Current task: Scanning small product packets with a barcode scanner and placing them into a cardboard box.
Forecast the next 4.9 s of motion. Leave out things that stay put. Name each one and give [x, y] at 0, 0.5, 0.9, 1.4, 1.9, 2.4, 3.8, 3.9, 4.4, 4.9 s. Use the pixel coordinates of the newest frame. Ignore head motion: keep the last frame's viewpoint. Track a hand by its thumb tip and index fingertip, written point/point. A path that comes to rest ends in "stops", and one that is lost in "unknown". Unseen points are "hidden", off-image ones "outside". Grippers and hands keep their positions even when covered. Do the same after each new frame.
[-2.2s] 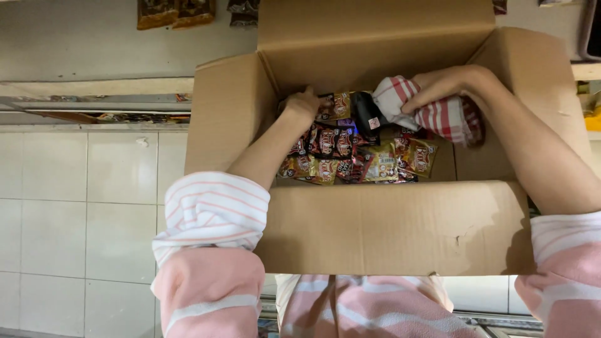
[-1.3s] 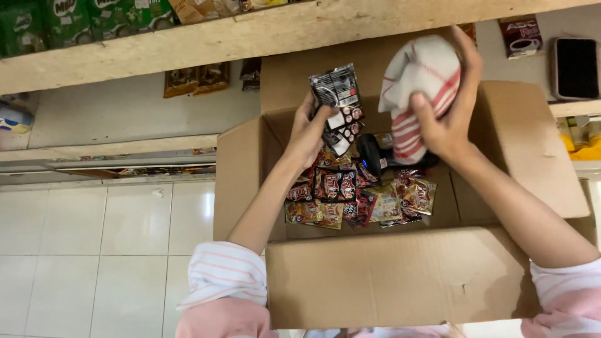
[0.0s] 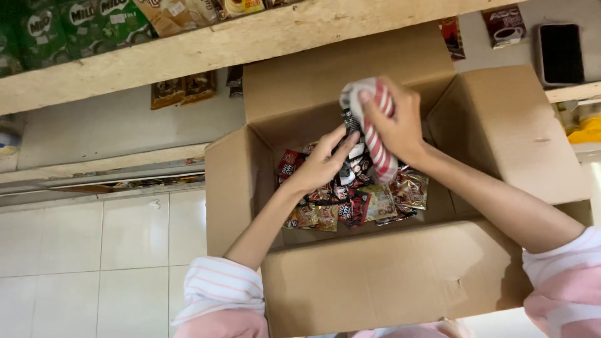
red and white striped cloth: [374, 124] [391, 158] [400, 108] [357, 146] [365, 130] [376, 136] [353, 105] [362, 110] [402, 109] [367, 131]
black seasoning sachets: [353, 146] [335, 104] [345, 89] [334, 108] [338, 137] [281, 100] [325, 123] [333, 126] [368, 136] [320, 96]
left hand: [358, 138]/[364, 122] [330, 103]/[331, 101] [328, 101]/[313, 87] [319, 109]/[333, 124] [349, 136]/[361, 124] [261, 95]/[273, 88] [339, 115]/[343, 109] [339, 122]/[350, 113] [362, 131]/[365, 146] [306, 99]/[311, 94]
right hand: [359, 102]/[362, 90] [384, 95]/[384, 82] [379, 96]/[388, 70] [351, 149]/[346, 133] [345, 134]/[354, 99] [378, 115]/[374, 102] [337, 125]/[345, 87] [347, 127]/[352, 87] [406, 60]/[392, 63] [352, 109]/[355, 88]

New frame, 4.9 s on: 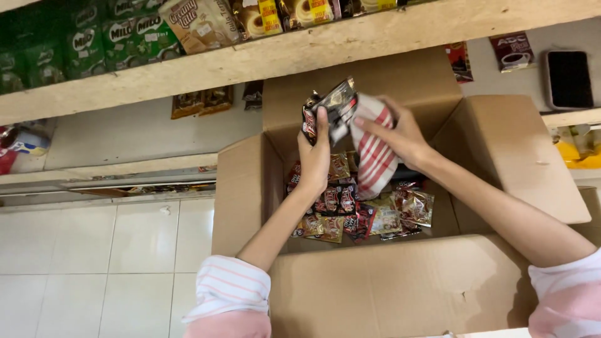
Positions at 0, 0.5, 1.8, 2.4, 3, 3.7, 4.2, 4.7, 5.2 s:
red and white striped cloth: [374, 146] [350, 138] [390, 145] [453, 109] [464, 94] stops
black barcode scanner: [404, 175] [404, 175] [404, 175] [404, 175] [404, 175] [404, 175] [369, 165] [336, 140] [351, 122]
black seasoning sachets: [331, 111] [324, 112] [352, 139] [342, 123] [344, 122] [319, 108] [291, 98] stops
left hand: [317, 113]/[321, 108] [319, 114]/[342, 111] [358, 132]/[362, 129] [329, 114]/[339, 113] [337, 114]/[346, 117] [312, 107]/[318, 107] [288, 96]/[288, 95] stops
right hand: [360, 124]/[364, 104] [355, 156]/[343, 128] [382, 109]/[383, 103] [503, 59]/[546, 46] [376, 113]/[371, 105] [370, 151]/[366, 142] [387, 186]/[386, 153] [344, 164]/[348, 151] [350, 146]/[355, 144]

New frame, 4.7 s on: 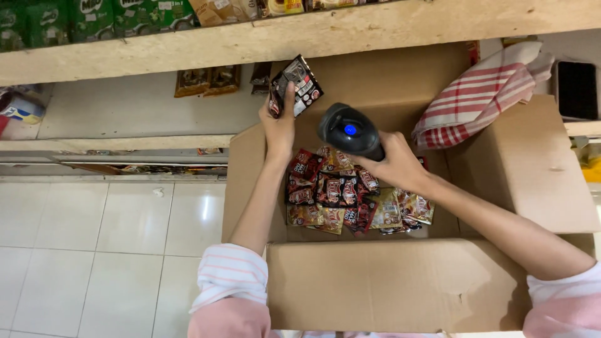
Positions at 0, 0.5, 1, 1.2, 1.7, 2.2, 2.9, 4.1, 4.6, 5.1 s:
black barcode scanner: [352, 132] [366, 116] [363, 120] [362, 121] [349, 158] [357, 179] [380, 168] stops
black seasoning sachets: [295, 87] [297, 89] [296, 88] [296, 87] [303, 88] [321, 98] [341, 94] hidden hidden hidden
left hand: [292, 85]/[293, 86] [294, 87]/[297, 86] [293, 87]/[298, 90] [293, 86]/[298, 89] [297, 87]/[298, 83] [320, 96]/[317, 86] [324, 93]/[342, 92] [386, 110]/[390, 93] [390, 111]/[397, 100] [353, 136]/[352, 132]
right hand: [351, 159]/[356, 145] [359, 141]/[363, 138] [359, 145]/[363, 141] [359, 146]/[364, 143] [365, 176]/[367, 154] [366, 181]/[359, 166] [381, 113]/[388, 101] unknown

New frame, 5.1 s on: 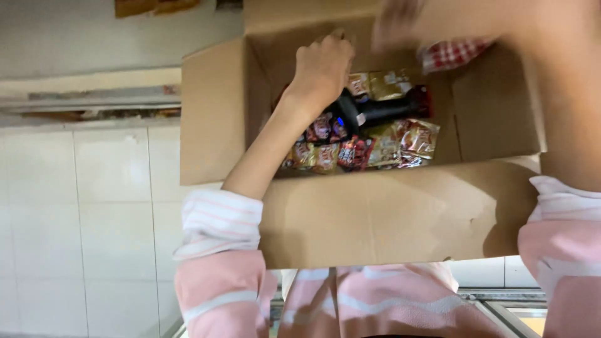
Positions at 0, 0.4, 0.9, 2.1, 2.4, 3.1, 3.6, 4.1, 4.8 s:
red and white striped cloth: [455, 53] [455, 53] [455, 53] [455, 53] [455, 53] [455, 53] [455, 53] outside outside
stack of black seasoning sachets: [321, 128] [283, 117] [294, 110] outside [287, 13] [280, 6] [308, 14] [293, 4] [313, 28]
left hand: [346, 60]/[345, 54] [310, 116]/[305, 98] [304, 118]/[293, 90] outside outside outside [310, 11]/[317, 12] outside [327, 37]/[335, 22]

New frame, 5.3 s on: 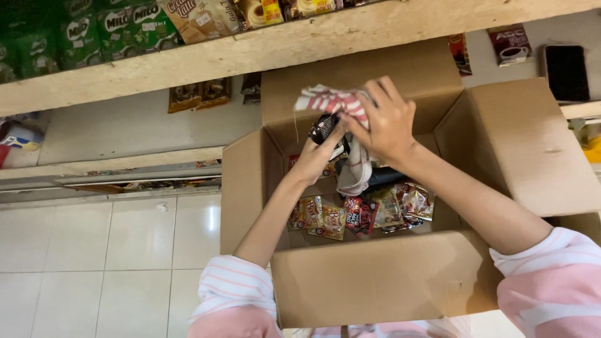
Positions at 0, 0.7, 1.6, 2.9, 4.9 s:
red and white striped cloth: [346, 122] [338, 105] [321, 120] [382, 104] [345, 105]
stack of black seasoning sachets: [327, 131] [321, 137] [323, 89] [315, 115] [316, 110]
left hand: [341, 125]/[348, 115] [329, 122]/[335, 111] [311, 121]/[321, 112] [318, 111]/[323, 104] [321, 97]/[325, 90]
right hand: [342, 114]/[356, 96] [335, 118]/[342, 81] [350, 124]/[335, 110] [391, 63]/[386, 64] unknown

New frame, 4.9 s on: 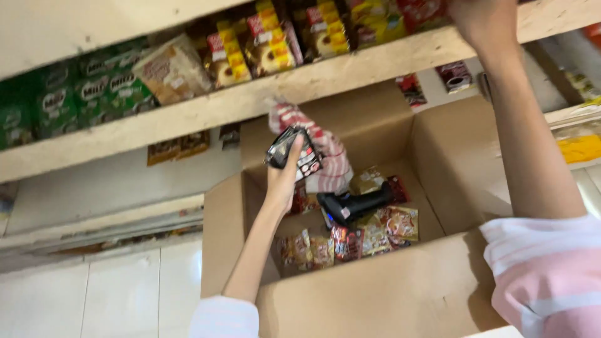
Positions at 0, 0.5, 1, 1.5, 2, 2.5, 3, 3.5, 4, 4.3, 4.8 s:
red and white striped cloth: [319, 146] [329, 141] [298, 157] [341, 166] [340, 185] [343, 161] [335, 147] [344, 166] [365, 159] [477, 60] [499, 58]
stack of black seasoning sachets: [294, 153] [289, 148] [306, 157] [323, 166] [291, 152] [294, 158] [301, 156] [323, 164] [281, 150] [280, 147] [304, 132]
black and red seasoning sachet: hidden hidden hidden hidden hidden hidden hidden hidden [328, 113] outside outside
left hand: [297, 142]/[300, 135] [279, 140]/[291, 134] [313, 159]/[319, 145] [331, 160]/[343, 165] [285, 145]/[285, 140] [289, 148]/[300, 146] [286, 148]/[306, 146] [324, 159]/[330, 151] [296, 139]/[296, 131] [259, 129]/[287, 119] [293, 133]/[297, 125]

